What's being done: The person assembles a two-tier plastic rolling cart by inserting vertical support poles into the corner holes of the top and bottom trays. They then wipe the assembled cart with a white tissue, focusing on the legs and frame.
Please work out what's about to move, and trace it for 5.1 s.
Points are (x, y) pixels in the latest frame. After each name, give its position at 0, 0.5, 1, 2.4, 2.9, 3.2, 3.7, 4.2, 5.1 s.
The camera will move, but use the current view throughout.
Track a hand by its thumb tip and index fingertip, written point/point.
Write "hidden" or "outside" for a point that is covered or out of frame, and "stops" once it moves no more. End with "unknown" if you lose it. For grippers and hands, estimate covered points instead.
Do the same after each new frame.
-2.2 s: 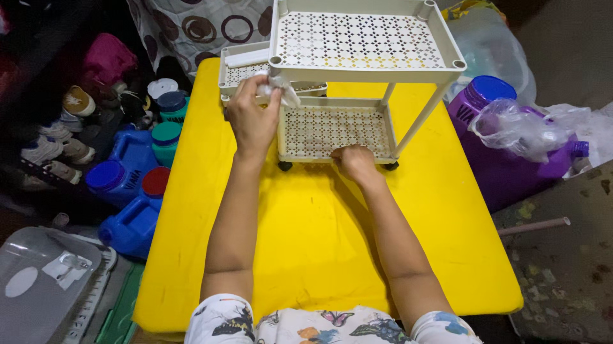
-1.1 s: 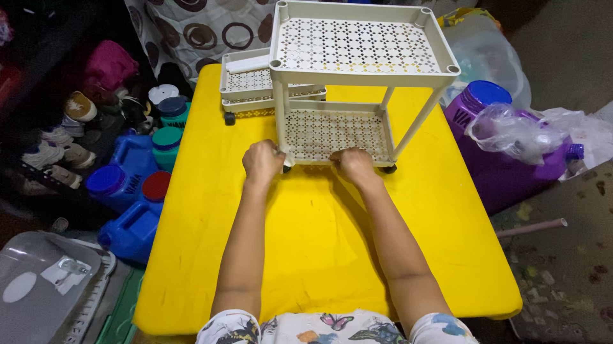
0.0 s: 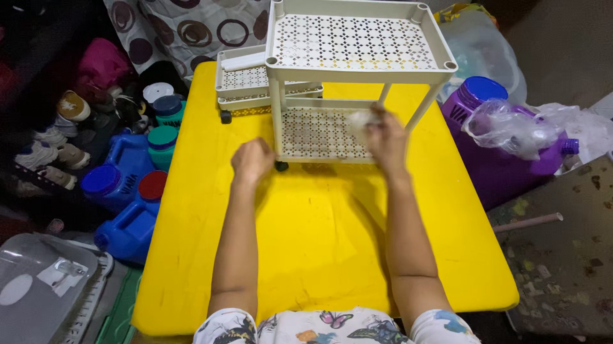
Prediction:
two-tier white plastic rolling cart: (345, 90) (345, 87) (347, 76) (334, 62) stops
crumpled white tissue: (360, 122) (403, 145) (412, 125) (389, 104) (307, 115) (308, 116) (383, 107) (385, 108) (348, 116)
left hand: (277, 156)/(267, 149) (283, 151)/(281, 142) (282, 144)/(276, 136) (295, 140)/(274, 119) (296, 139)/(268, 108) stops
right hand: (372, 126)/(374, 109) (408, 145)/(408, 136) (422, 126)/(426, 118) (402, 116)/(402, 109) (314, 136)/(301, 125) (314, 137)/(300, 128) (388, 124)/(374, 114) (393, 118)/(383, 108) (360, 121)/(353, 114)

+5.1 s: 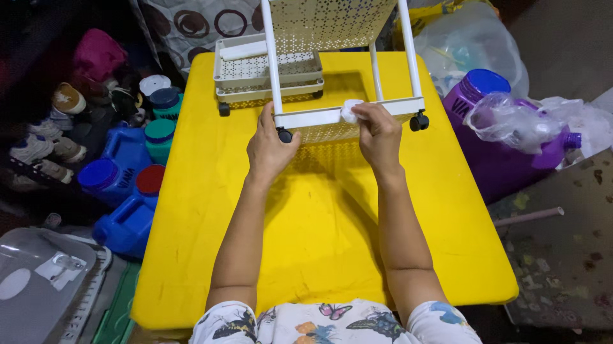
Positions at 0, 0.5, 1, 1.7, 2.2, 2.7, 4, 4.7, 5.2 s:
crumpled white tissue: (351, 111) (348, 112) (346, 113) (355, 113) (388, 105) (325, 115) (378, 110) (350, 112) (330, 115)
right hand: (363, 117)/(356, 109) (358, 122)/(351, 113) (356, 123)/(349, 115) (364, 121)/(358, 114) (396, 114)/(391, 108) (340, 131)/(328, 121) (388, 118)/(380, 109) (358, 122)/(351, 114) (339, 128)/(329, 119)

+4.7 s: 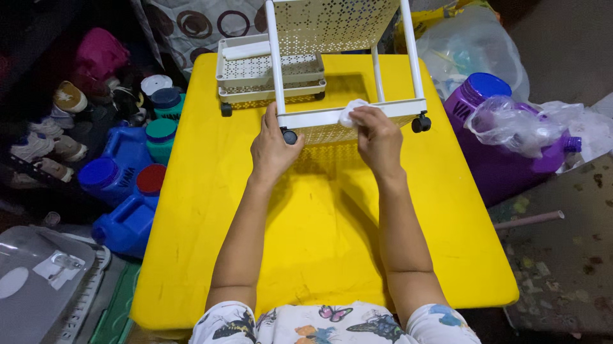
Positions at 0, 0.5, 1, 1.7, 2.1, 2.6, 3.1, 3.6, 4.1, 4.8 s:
two-tier white plastic rolling cart: (342, 56) (343, 56) (343, 56) (344, 57) (343, 57) (343, 57) (344, 58) (344, 58) (343, 58) (352, 65)
crumpled white tissue: (351, 112) (332, 115) (336, 115) (345, 115) (361, 113) (384, 108) (387, 104) (332, 116) (392, 108) (430, 124)
right hand: (360, 122)/(353, 114) (341, 128)/(331, 119) (346, 126)/(337, 117) (351, 129)/(346, 119) (366, 124)/(362, 114) (390, 120)/(386, 110) (393, 113)/(390, 104) (341, 131)/(330, 119) (398, 116)/(392, 108) (435, 115)/(435, 104)

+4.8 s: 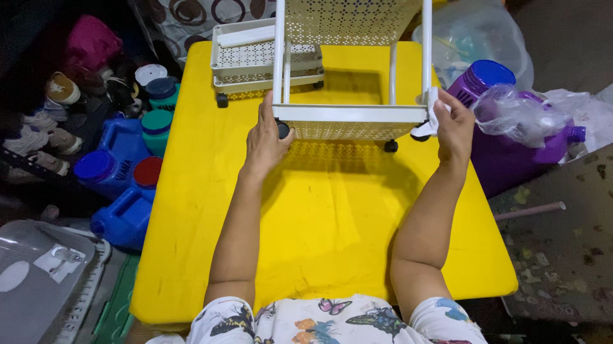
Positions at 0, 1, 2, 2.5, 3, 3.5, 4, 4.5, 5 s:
two-tier white plastic rolling cart: (351, 53) (382, 58) (357, 57) (355, 60) (354, 61) (356, 66) (358, 65) (354, 58) (352, 59)
crumpled white tissue: (430, 113) (390, 129) (348, 116) (385, 122) (416, 118) (413, 117) (418, 113) (330, 126) (376, 123)
left hand: (293, 131)/(267, 89) (339, 155)/(333, 117) (305, 135)/(304, 109) (302, 136)/(301, 112) (295, 139)/(298, 113) (294, 151)/(300, 123) (312, 153)/(298, 111) (315, 137)/(300, 100) (315, 132)/(297, 103)
right hand: (435, 104)/(435, 93) (380, 121)/(405, 99) (355, 131)/(349, 122) (385, 125)/(383, 118) (428, 119)/(426, 105) (420, 114)/(427, 98) (424, 111)/(430, 96) (334, 140)/(327, 130) (373, 124)/(374, 117)

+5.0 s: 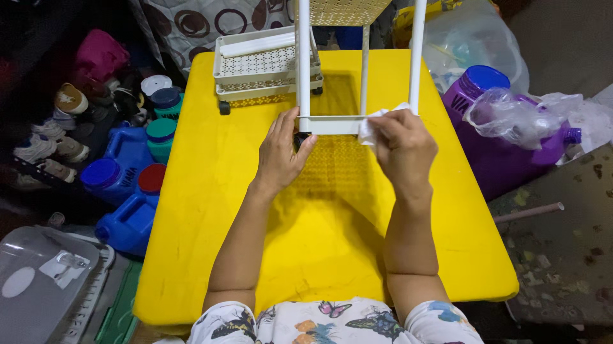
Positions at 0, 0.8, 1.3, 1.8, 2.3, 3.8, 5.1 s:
crumpled white tissue: (374, 126) (323, 125) (356, 122) (403, 123) (329, 127) (387, 124) (356, 127)
right hand: (372, 128)/(372, 120) (331, 144)/(318, 129) (360, 134)/(351, 125) (405, 129)/(399, 119) (331, 142)/(322, 133) (395, 124)/(388, 115) (359, 132)/(352, 124)

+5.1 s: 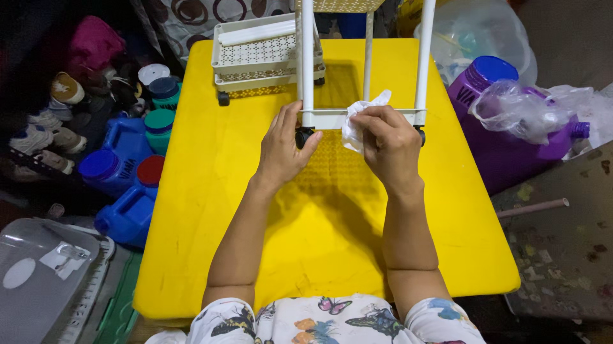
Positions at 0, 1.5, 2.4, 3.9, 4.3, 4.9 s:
crumpled white tissue: (359, 120) (334, 121) (386, 121) (335, 127) (349, 131) (381, 135)
left hand: (318, 134)/(300, 102) (315, 138)/(303, 102) (320, 135)/(301, 103) (320, 148)/(311, 124) (328, 146)/(313, 122) (327, 144)/(310, 122)
right hand: (363, 125)/(355, 118) (341, 131)/(330, 121) (392, 121)/(386, 114) (342, 139)/(331, 127) (355, 135)/(347, 121) (390, 124)/(383, 116)

